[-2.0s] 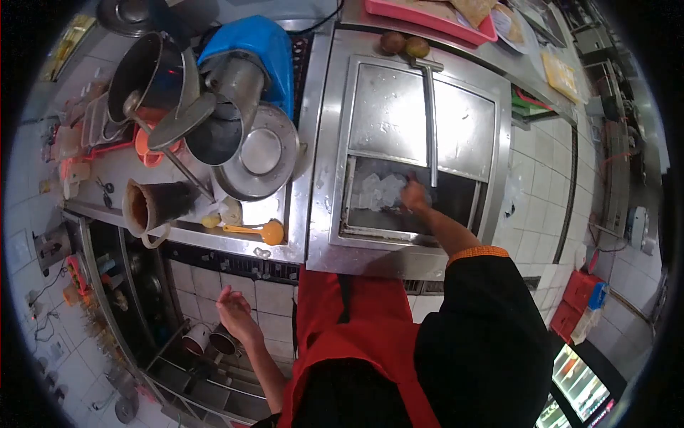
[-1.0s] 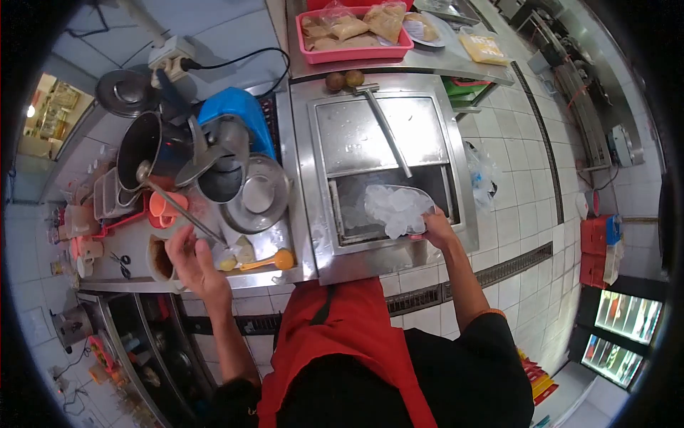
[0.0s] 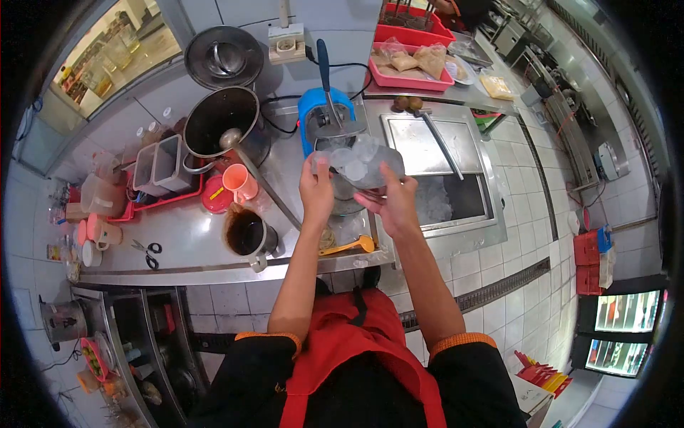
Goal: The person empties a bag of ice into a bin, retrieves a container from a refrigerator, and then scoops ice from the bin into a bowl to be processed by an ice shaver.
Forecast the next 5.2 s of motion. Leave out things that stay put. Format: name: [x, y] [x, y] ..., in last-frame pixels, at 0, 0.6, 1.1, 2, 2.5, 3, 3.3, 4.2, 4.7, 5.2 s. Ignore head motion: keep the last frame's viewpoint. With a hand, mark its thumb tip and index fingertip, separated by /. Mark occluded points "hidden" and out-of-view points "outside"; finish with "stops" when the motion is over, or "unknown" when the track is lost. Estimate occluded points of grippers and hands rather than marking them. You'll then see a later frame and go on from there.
metal ice scoop: [374, 169] [396, 162] [434, 181] [442, 190] [444, 200] hidden hidden hidden hidden hidden
ice shaver press lever with round lid: [329, 98] [329, 98] [329, 98] [329, 98] [329, 98] [325, 115] [316, 114] [323, 116] [321, 116] [318, 127]
left hand: [326, 161]/[317, 154] [306, 165]/[309, 161] [321, 171]/[321, 168] [426, 194]/[416, 182] [415, 199]/[409, 187] [346, 217]/[353, 211] [332, 183]/[351, 182] [322, 183]/[344, 178] [340, 217]/[346, 221] [316, 199]/[326, 197]
right hand: [384, 164]/[393, 174] [408, 166]/[416, 172] [449, 191]/[451, 189] [444, 188]/[446, 180] [318, 72]/[315, 58] [343, 106]/[355, 100] [331, 105]/[343, 92] [340, 111]/[349, 99] [342, 109]/[354, 106] [331, 127]/[346, 132]

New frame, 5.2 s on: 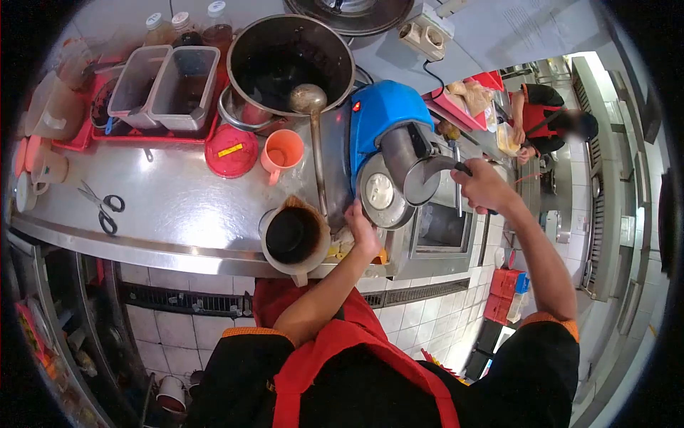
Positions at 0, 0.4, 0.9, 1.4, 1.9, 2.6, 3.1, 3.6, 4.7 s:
ice shaver press lever with round lid: [441, 164] [443, 164] [438, 175] [439, 168] [445, 159] [437, 166] [437, 171] [442, 167] [436, 189]
left hand: [356, 201]/[358, 198] [355, 188]/[352, 194] [356, 185]/[352, 188] [358, 184]/[353, 185] [356, 195]/[342, 195] [349, 197]/[346, 196] [357, 196]/[353, 193] [357, 193]/[346, 193] [363, 185]/[354, 188]
right hand: [456, 175]/[464, 188] [453, 171]/[464, 180] [452, 181]/[460, 196] [454, 174]/[460, 190] [461, 162]/[467, 173] [456, 167]/[462, 182] [453, 174]/[462, 187] [460, 166]/[466, 177] [456, 192]/[456, 206]

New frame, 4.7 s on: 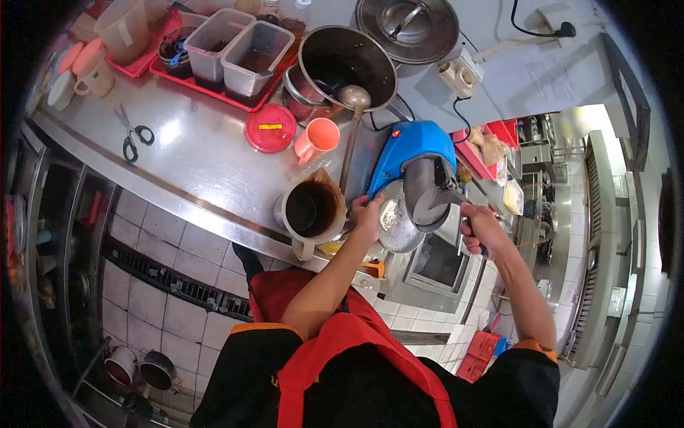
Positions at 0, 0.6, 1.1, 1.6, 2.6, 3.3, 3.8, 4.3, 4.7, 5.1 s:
ice shaver press lever with round lid: [449, 197] [459, 189] [460, 194] [461, 204] [462, 207] [462, 188] [452, 187] [456, 182] [449, 189] [451, 185]
left hand: [380, 194]/[370, 197] [368, 201]/[359, 206] [369, 196]/[362, 199] [367, 191]/[372, 191] [375, 201]/[381, 206] [364, 202]/[382, 202] [356, 191]/[365, 195] [358, 213]/[358, 218] [370, 200]/[370, 210] [371, 206]/[368, 211]
right hand: [466, 203]/[464, 216] [468, 204]/[467, 214] [469, 207]/[466, 216] [465, 207]/[458, 216] [462, 215]/[464, 224] [466, 211]/[469, 216] [464, 199]/[461, 210] [472, 187]/[472, 197] [460, 202]/[457, 209] [465, 195]/[462, 202]

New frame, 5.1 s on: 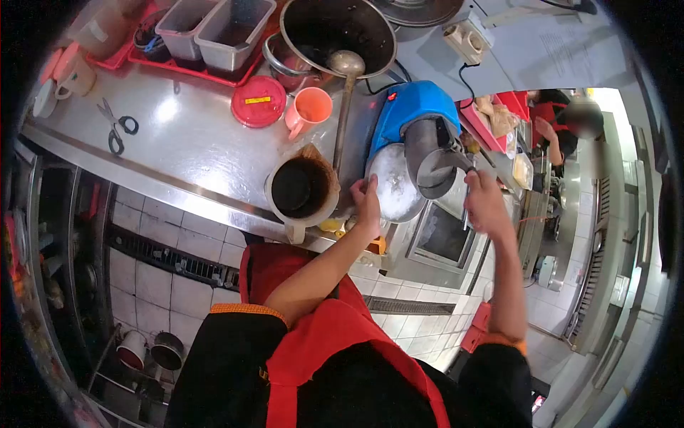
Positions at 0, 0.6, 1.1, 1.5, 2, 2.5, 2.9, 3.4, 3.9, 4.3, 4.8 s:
left hand: [370, 179]/[368, 184] [368, 172]/[370, 165] [364, 174]/[365, 176] [365, 170]/[363, 173] [367, 172]/[365, 176] [377, 196]/[360, 185] [379, 198]/[361, 189] [381, 191]/[362, 182] [373, 191]/[357, 184] [378, 179]/[361, 168] [376, 182]/[358, 174]
right hand: [472, 172]/[468, 179] [482, 175]/[473, 184] [470, 177]/[462, 188] [467, 171]/[461, 185] [466, 173]/[460, 185] [465, 172]/[459, 185] [464, 174]/[457, 186] [464, 174]/[457, 185] [461, 176]/[453, 186] stops

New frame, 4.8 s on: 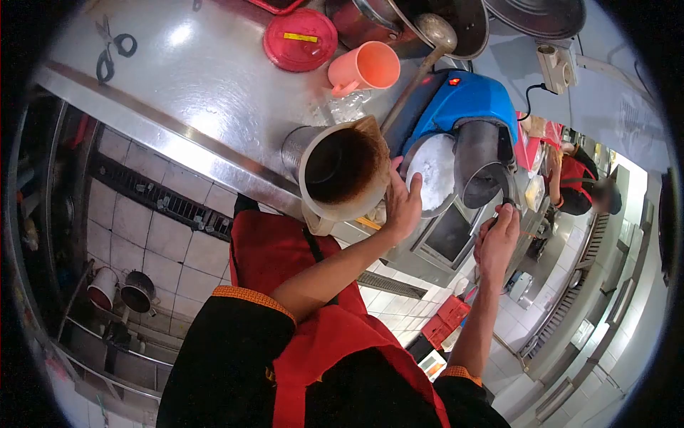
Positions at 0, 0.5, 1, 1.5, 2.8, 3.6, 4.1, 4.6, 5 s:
ice shaver press lever with round lid: [506, 183] [518, 182] [504, 185] [505, 183] [487, 172] [484, 165] [534, 152] [533, 168] [533, 168]
left hand: [418, 175]/[398, 158] [405, 187]/[394, 170] [406, 179]/[396, 160] [410, 178]/[399, 162] [400, 164]/[394, 148] [405, 157]/[400, 146] [511, 218]/[513, 192] [492, 229]/[493, 211] [447, 240]/[442, 226]
right hand: [510, 205]/[496, 210] [545, 204]/[530, 214] [505, 209]/[494, 213] [515, 209]/[504, 209] [520, 210]/[514, 212] [508, 207]/[503, 208] [610, 205]/[603, 185] [432, 227]/[435, 221] [411, 205]/[416, 193]

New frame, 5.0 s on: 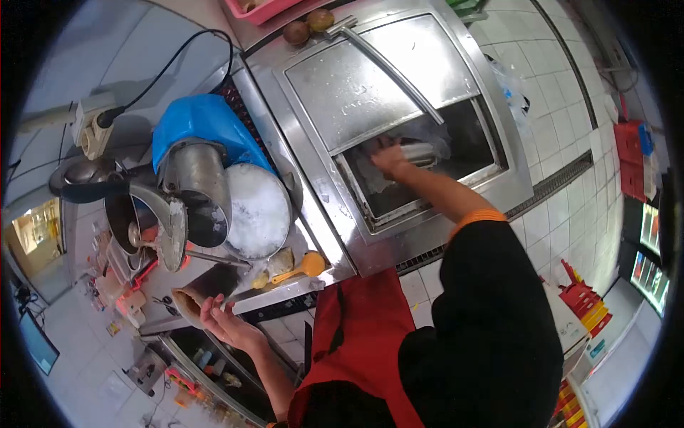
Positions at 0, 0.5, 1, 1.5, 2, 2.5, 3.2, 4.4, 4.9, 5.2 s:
metal ice scoop: [417, 154] [434, 148] [388, 163] [409, 163] [422, 202] [238, 287] [241, 288] [383, 202] [323, 298] [323, 298]
ice shaver press lever with round lid: [144, 194] [144, 194] [144, 194] [144, 194] [144, 194] [144, 194] [144, 194] [177, 234] stops
round metal bowl: [253, 211] [253, 211] [253, 211] [253, 211] [253, 211] [253, 211] [253, 211] [253, 211] [242, 233] [237, 246]
left hand: [213, 309]/[208, 301] [237, 287]/[238, 282] [236, 292]/[235, 288] [223, 301]/[222, 297] [275, 288]/[267, 278] [284, 315]/[247, 292] [106, 293]/[97, 277] [151, 304]/[160, 290] [151, 295]/[158, 284] [150, 293]/[158, 284]
right hand: [381, 165]/[372, 148] [452, 170]/[462, 160] [394, 157]/[395, 152] [424, 143]/[422, 138] [452, 195]/[446, 192] [293, 265]/[296, 240] [296, 274]/[298, 247] [394, 166]/[400, 154] [270, 248]/[264, 244] [279, 259]/[277, 252]

